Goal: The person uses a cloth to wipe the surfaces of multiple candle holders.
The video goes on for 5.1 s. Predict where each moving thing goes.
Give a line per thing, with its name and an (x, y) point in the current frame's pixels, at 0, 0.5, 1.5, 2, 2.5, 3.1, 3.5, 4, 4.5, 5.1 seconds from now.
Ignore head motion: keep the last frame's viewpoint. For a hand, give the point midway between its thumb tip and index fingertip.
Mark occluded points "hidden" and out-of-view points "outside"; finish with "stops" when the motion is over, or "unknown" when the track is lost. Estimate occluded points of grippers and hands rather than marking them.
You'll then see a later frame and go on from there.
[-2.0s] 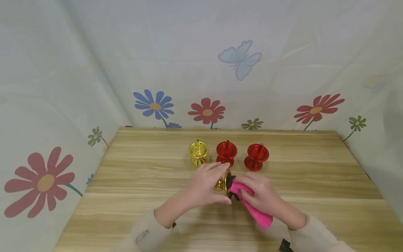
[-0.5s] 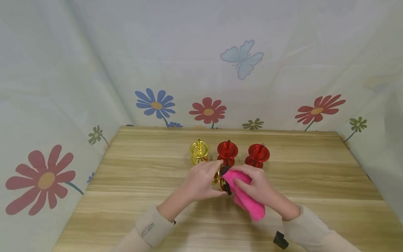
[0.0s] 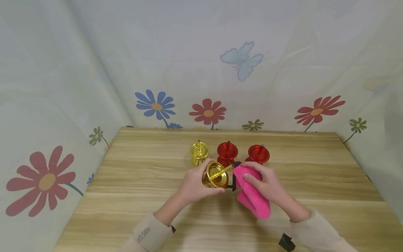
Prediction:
gold candle holder: (213, 178) (218, 178) (221, 184) (220, 189) (220, 186) (224, 188) (225, 184) (224, 185) (225, 190) (226, 182)
pink cloth with black trim: (251, 190) (244, 198) (242, 203) (244, 206) (244, 205) (246, 203) (245, 202) (246, 202) (247, 207) (245, 201)
left hand: (218, 174) (222, 174) (225, 182) (228, 182) (226, 177) (225, 173) (230, 179) (224, 172) (228, 179) (230, 177)
right hand: (237, 169) (231, 175) (232, 175) (232, 176) (235, 175) (237, 173) (237, 173) (235, 172) (235, 176) (238, 172)

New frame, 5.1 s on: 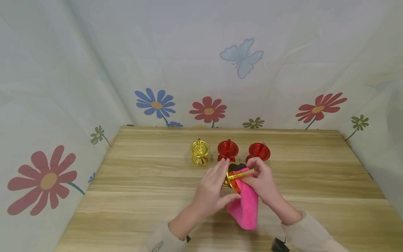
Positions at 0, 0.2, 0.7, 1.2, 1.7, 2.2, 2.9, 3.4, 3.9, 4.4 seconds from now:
gold candle holder: (226, 181) (225, 181) (224, 180) (226, 180) (224, 190) (210, 176) (218, 170) (219, 170) (219, 171) (221, 175)
pink cloth with black trim: (245, 200) (245, 202) (247, 202) (245, 202) (247, 199) (244, 178) (239, 188) (236, 194) stops
left hand: (230, 176) (231, 178) (228, 172) (231, 177) (225, 177) (203, 162) (208, 158) (211, 158) (211, 157) (210, 154)
right hand: (238, 171) (237, 172) (237, 171) (236, 172) (238, 168) (253, 158) (243, 164) (234, 170) stops

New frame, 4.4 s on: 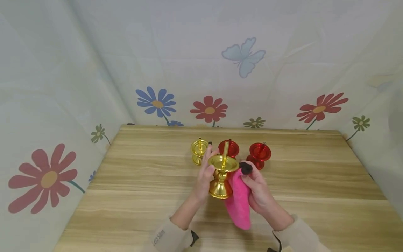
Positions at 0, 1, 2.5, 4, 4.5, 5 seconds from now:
gold candle holder: (222, 174) (229, 173) (228, 172) (224, 181) (208, 177) (177, 160)
pink cloth with black trim: (238, 196) (245, 194) (246, 194) (246, 199) (250, 194) (313, 175)
left hand: (211, 153) (215, 154) (217, 157) (219, 165) (200, 163) (170, 149)
right hand: (235, 168) (241, 166) (241, 169) (239, 173) (254, 171) (319, 155)

